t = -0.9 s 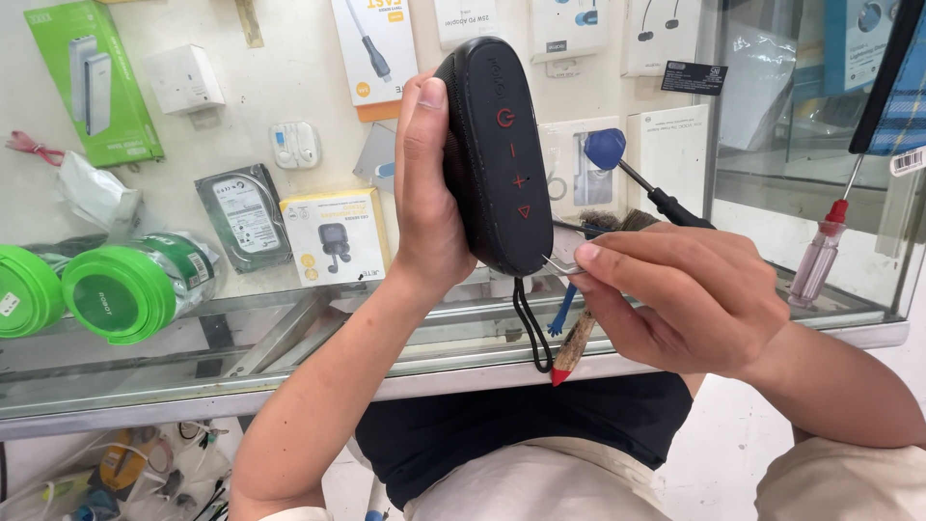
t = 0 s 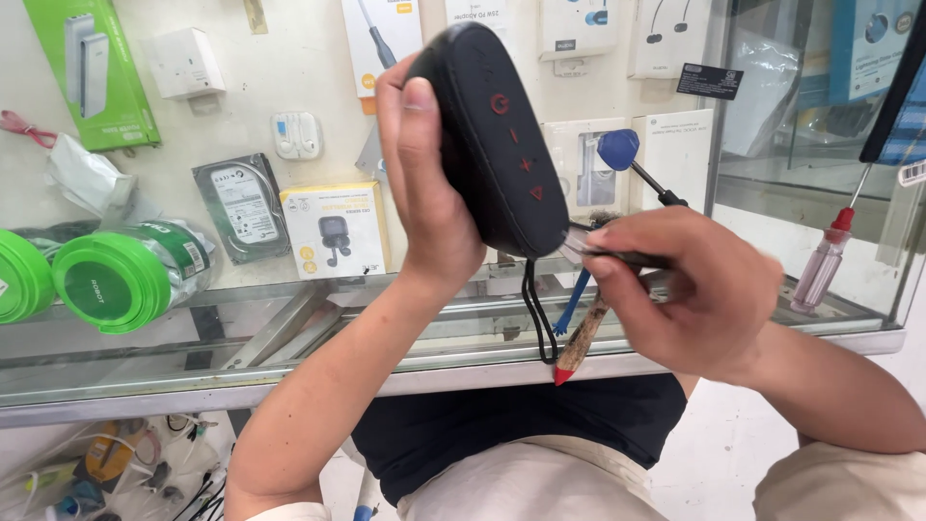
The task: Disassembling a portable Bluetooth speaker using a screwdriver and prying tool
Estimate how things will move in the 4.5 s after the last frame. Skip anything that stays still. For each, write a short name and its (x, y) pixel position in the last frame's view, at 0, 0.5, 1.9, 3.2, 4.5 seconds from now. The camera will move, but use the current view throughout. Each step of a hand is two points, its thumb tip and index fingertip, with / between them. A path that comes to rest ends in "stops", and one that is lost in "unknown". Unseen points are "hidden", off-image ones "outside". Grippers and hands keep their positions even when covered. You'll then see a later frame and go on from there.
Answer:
black Bluetooth speaker: (492, 142) (480, 136) (496, 153) (476, 171) (482, 164)
curved metal tweezers: (600, 255) (596, 264) (576, 255) (576, 250) (584, 257)
left hand: (412, 90)/(447, 79) (393, 92)/(420, 59) (419, 111)/(446, 93) (379, 135)/(429, 119) (387, 123)/(410, 83)
right hand: (599, 264)/(605, 247) (591, 262)/(616, 247) (585, 255)/(591, 245) (575, 267)/(572, 271) (607, 252)/(601, 259)

